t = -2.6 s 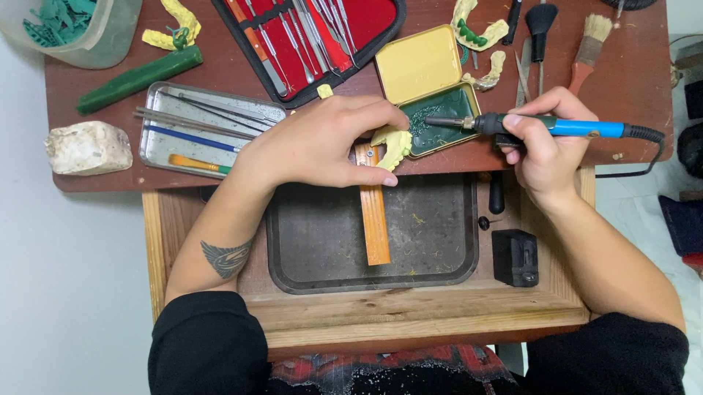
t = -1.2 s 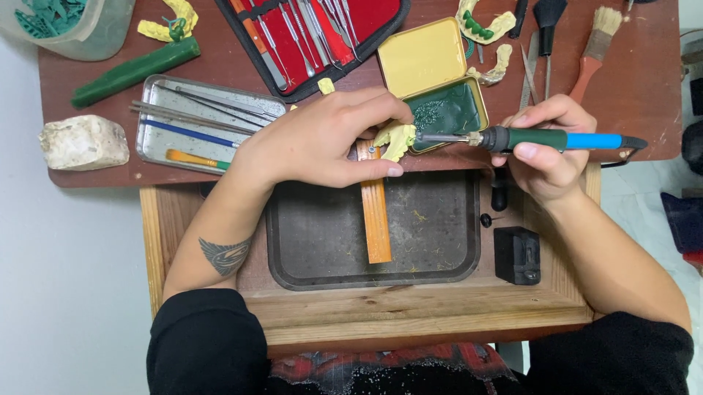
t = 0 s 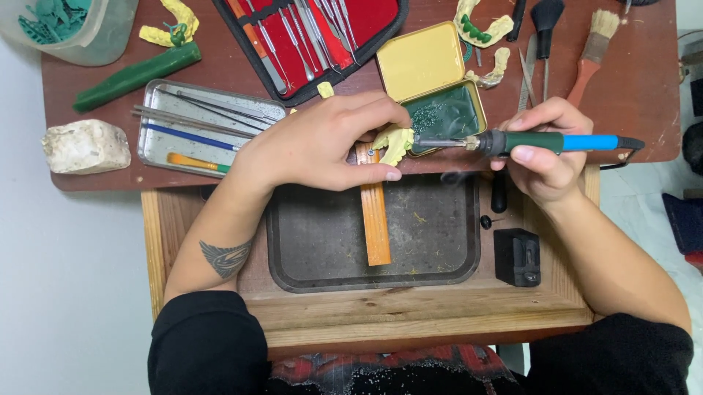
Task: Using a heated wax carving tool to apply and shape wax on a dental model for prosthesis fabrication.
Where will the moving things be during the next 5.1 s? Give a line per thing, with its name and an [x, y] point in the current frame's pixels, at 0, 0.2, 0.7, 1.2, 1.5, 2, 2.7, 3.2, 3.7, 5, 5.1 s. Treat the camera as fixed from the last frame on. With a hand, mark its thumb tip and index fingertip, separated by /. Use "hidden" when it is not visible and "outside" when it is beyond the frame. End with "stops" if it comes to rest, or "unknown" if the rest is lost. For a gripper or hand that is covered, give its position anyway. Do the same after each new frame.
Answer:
left hand: [399, 174]/[402, 133] [398, 176]/[402, 135] [395, 187]/[398, 138] stops

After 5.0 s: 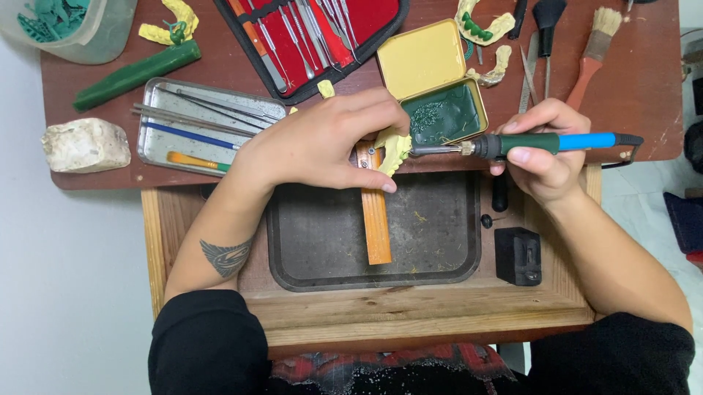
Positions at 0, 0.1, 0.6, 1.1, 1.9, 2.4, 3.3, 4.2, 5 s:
blue and green heated wax tool: [525, 144] [526, 144] [524, 144] [527, 144] [532, 138] [543, 132] [544, 124] stops
right hand: [510, 151]/[510, 132] [511, 151]/[511, 132] [509, 152]/[510, 132] [512, 151]/[512, 133] [521, 145]/[521, 128] [527, 135]/[537, 118] [518, 113]/[533, 116] [521, 112]/[534, 117] [523, 109]/[538, 116]

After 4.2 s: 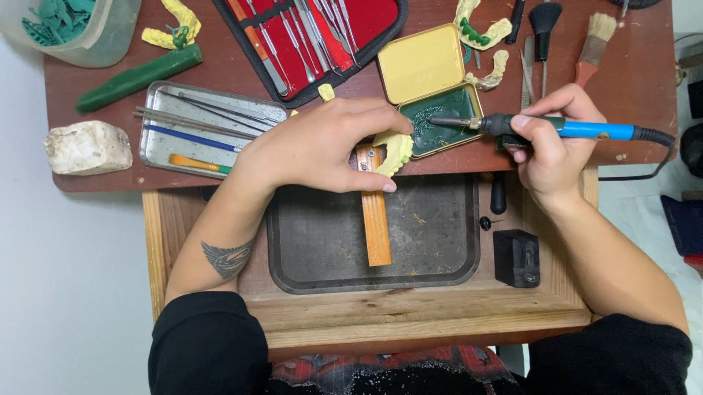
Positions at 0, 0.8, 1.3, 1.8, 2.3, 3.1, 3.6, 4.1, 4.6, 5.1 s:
blue and green heated wax tool: [545, 126] [546, 125] [543, 126] [549, 127] [534, 143] stops
left hand: [393, 188]/[407, 137] [393, 189]/[408, 135] [393, 190]/[407, 137] [395, 190]/[408, 137] [398, 177]/[409, 131] [398, 167]/[414, 124] stops
right hand: [519, 115]/[532, 120] [520, 112]/[535, 119] [517, 112]/[532, 120] [528, 116]/[539, 120] [524, 150]/[526, 130] stops

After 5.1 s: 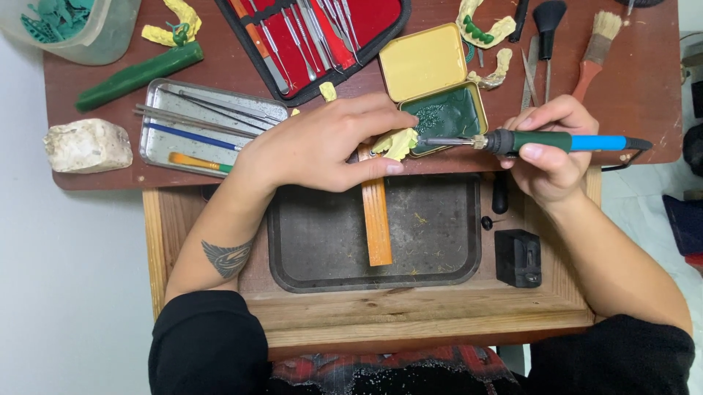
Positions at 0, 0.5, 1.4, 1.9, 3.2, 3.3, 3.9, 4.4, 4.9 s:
blue and green heated wax tool: [535, 140] [534, 140] [533, 141] [532, 141] [537, 143] [535, 146] [526, 153] stops
left hand: [400, 166]/[416, 124] [398, 166]/[415, 124] [398, 167]/[416, 125] [398, 167]/[415, 125] [395, 177]/[413, 132] [394, 182]/[411, 137] [394, 192]/[405, 146] stops
right hand: [523, 147]/[528, 129] [523, 145]/[528, 129] [521, 145]/[527, 129] [520, 148]/[524, 130] [525, 150]/[528, 131] [524, 154]/[527, 133] [510, 161]/[514, 138] stops

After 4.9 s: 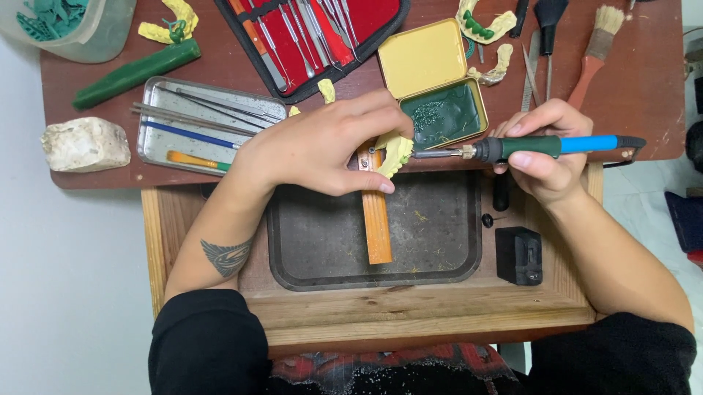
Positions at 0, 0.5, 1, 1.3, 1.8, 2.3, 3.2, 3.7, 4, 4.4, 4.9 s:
blue and green heated wax tool: [527, 147] [527, 147] [527, 147] [527, 147] [540, 134] [555, 128] [553, 125] [555, 127] [560, 126] [538, 140] [534, 139]
left hand: [394, 190]/[404, 143] [392, 190]/[405, 143] [394, 190]/[404, 143] [394, 190]/[404, 143] [394, 189]/[405, 140] [398, 177]/[411, 133] [399, 169]/[411, 127] [399, 170]/[411, 126] [398, 170]/[412, 126] [395, 160]/[411, 123] [395, 159]/[413, 121]
right hand: [512, 156]/[516, 133] [512, 156]/[515, 134] [511, 155]/[515, 132] [512, 155]/[516, 132] [534, 141]/[535, 118] [529, 119]/[537, 120] [526, 117]/[535, 120] [529, 118]/[538, 120] [536, 118]/[544, 120] [528, 146]/[527, 126] [523, 147]/[525, 127]

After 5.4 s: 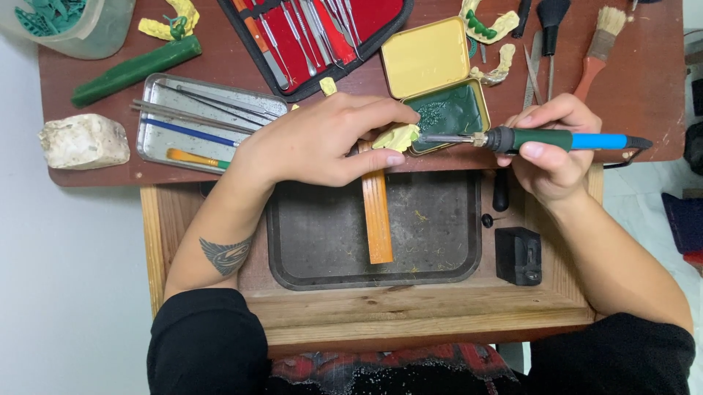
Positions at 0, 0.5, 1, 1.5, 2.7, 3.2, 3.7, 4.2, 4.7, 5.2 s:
blue and green heated wax tool: [535, 139] [536, 139] [534, 139] [534, 138] [535, 137] [562, 126] stops
right hand: [524, 147]/[526, 128] [524, 145]/[528, 129] [523, 146]/[527, 128] [523, 143]/[527, 127] [523, 141]/[527, 125] [540, 121]/[546, 117] [534, 118]/[541, 118] [534, 116]/[544, 117] stops

